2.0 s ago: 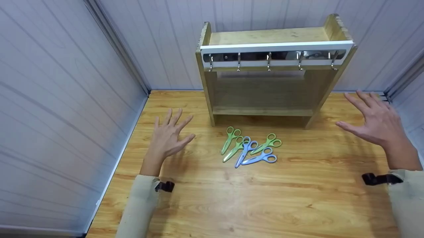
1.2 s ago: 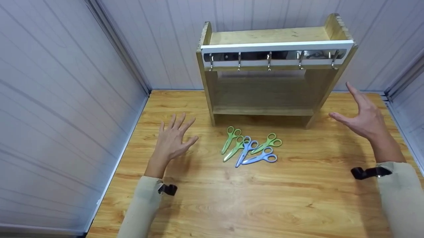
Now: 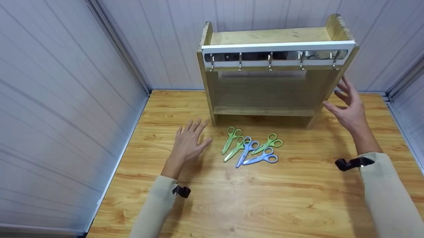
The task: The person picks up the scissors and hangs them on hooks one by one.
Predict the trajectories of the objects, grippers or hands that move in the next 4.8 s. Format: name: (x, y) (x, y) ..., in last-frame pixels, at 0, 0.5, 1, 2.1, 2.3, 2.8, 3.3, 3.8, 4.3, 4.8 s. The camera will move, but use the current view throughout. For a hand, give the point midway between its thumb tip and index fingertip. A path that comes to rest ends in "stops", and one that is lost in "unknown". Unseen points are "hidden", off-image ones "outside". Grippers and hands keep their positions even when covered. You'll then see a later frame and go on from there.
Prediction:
right hand: (332, 88) (329, 85) (326, 84) (325, 83) (325, 84) (323, 84) (323, 88) stops

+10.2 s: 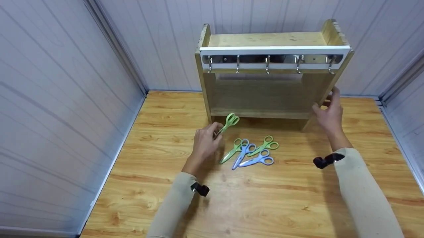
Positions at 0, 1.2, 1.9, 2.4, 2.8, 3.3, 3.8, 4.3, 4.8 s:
green scissors: (227, 126) (225, 112) (221, 103) (218, 98) (215, 92) (213, 88) stops
left hand: (219, 130) (218, 118) (213, 109) (211, 104) (210, 99) (207, 95) stops

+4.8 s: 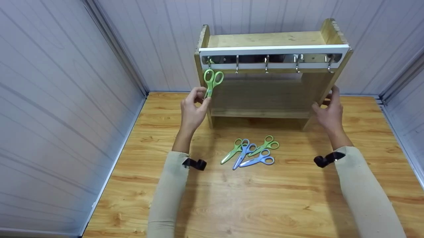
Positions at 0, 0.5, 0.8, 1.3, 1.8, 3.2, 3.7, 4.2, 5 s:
left hand: (206, 93) (207, 94) (206, 96) (204, 97) (203, 99) (210, 116) (214, 123) (219, 129) (225, 135)

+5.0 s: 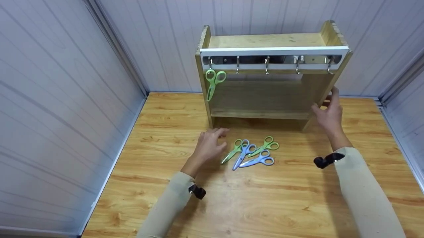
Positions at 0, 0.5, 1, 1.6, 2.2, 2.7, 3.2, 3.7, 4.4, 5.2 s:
left hand: (225, 136) (227, 140) (229, 146) (230, 150) stops

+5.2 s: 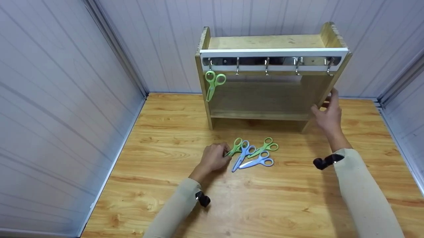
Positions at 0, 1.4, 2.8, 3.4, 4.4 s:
green scissors: (234, 149) (232, 147) (234, 138) (234, 132) (235, 125)
left hand: (227, 153) (227, 150) (227, 141) (227, 135) (228, 128)

